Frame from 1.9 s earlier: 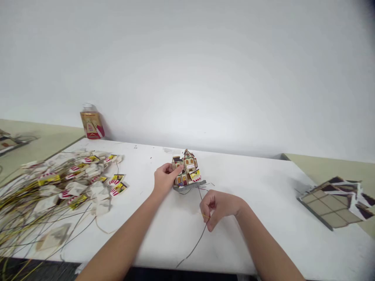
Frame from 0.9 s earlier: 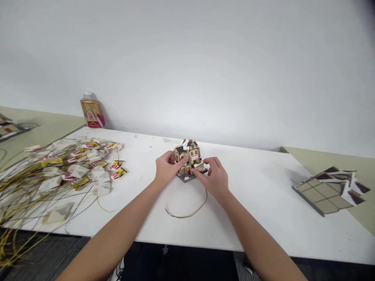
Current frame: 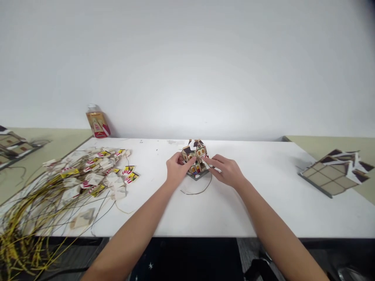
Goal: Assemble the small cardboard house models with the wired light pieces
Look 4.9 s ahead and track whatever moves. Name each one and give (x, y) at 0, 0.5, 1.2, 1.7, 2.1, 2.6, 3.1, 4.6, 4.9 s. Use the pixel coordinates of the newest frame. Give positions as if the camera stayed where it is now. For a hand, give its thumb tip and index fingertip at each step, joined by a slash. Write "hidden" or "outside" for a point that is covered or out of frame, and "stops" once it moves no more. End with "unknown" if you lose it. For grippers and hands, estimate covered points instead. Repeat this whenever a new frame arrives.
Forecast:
right hand: (211, 167)/(203, 161) (211, 169)/(201, 167) (214, 167)/(206, 165) (208, 169)/(205, 166) (207, 169)/(203, 166) (209, 168)/(205, 165) (209, 168)/(204, 164) (202, 166)/(206, 156) (202, 166)/(205, 155)

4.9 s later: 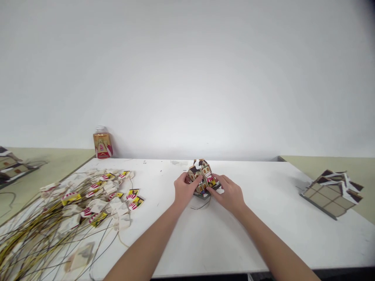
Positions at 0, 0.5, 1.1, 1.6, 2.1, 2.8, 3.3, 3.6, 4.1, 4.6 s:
right hand: (210, 187)/(212, 176) (211, 186)/(212, 176) (210, 186)/(212, 176) (209, 186)/(211, 176) (211, 184)/(212, 176) (213, 183)/(214, 177) (213, 183)/(214, 178) (214, 182)/(216, 178) (213, 183)/(216, 182) (213, 182)/(217, 182)

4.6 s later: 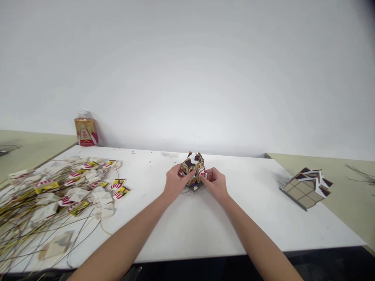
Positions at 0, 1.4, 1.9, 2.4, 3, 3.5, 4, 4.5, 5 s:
cardboard house model with snowy roof: (193, 169) (196, 171) (196, 171) (197, 172) (198, 172) (200, 172) (203, 173) (202, 176) (202, 177)
wired light piece with striped awning: (203, 174) (204, 176) (204, 176) (205, 178) (204, 184) (204, 184) (204, 185) (203, 188) (204, 188)
left hand: (193, 171)/(188, 171) (195, 172)/(191, 170) (196, 171)/(191, 168) (196, 173)/(192, 169) (204, 187)/(193, 166) (203, 186)/(194, 167) (200, 187)/(197, 165) stops
right hand: (200, 175)/(205, 175) (203, 177)/(206, 179) (204, 176)/(208, 174) (204, 180)/(209, 181) (202, 184)/(212, 186) (202, 186)/(212, 186) (202, 189)/(212, 165) (201, 191)/(207, 166) (202, 192)/(208, 165)

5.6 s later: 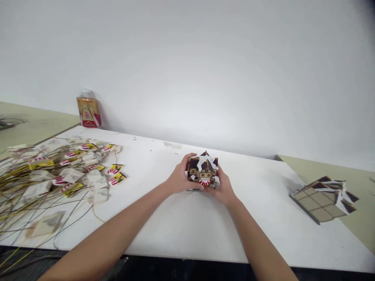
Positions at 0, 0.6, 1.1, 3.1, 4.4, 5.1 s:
cardboard house model with snowy roof: (323, 200) (323, 200) (323, 200) (323, 200) hidden (299, 183)
right hand: (201, 186)/(211, 158) (202, 185)/(209, 160) (201, 186)/(211, 160) (224, 167)/(228, 158) unknown

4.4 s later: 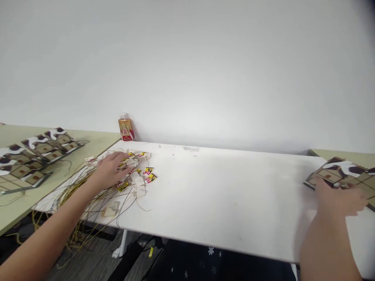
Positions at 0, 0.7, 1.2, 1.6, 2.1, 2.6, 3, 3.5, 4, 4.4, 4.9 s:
cardboard house model with snowy roof: hidden (337, 177) (341, 179) (330, 175) (243, 156) (206, 158) stops
wired light piece with striped awning: (110, 209) (108, 206) (144, 194) (172, 185) (206, 174) (208, 183) (217, 205) (216, 209) (210, 193) (207, 192) (205, 196)
left hand: (131, 166)/(129, 157) (119, 201)/(119, 195) unknown

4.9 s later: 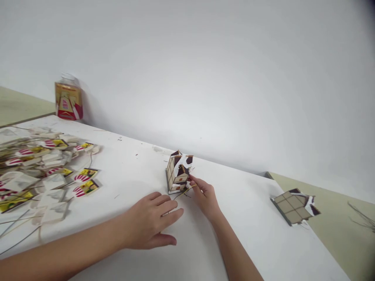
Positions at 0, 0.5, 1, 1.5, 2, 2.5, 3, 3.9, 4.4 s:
cardboard house model with snowy roof: (179, 172) (179, 172) (173, 175) (173, 176) (165, 177) (164, 177) (165, 178) stops
wired light piece with striped awning: (167, 224) (164, 230) (159, 248) stops
left hand: (176, 242)/(182, 214) (171, 206)/(172, 177) (169, 197)/(176, 176) (170, 197)/(171, 170) (167, 183)/(155, 156) (167, 180)/(154, 156) (169, 182)/(157, 157) (172, 187)/(162, 161) (172, 187)/(163, 162)
right hand: (192, 181)/(186, 175) (186, 185)/(179, 182) (185, 188)/(177, 183) (184, 183)/(176, 177) (178, 193)/(171, 186) (179, 194)/(170, 188) (179, 193)/(172, 190) (176, 198)/(173, 194) (173, 197)/(179, 193)

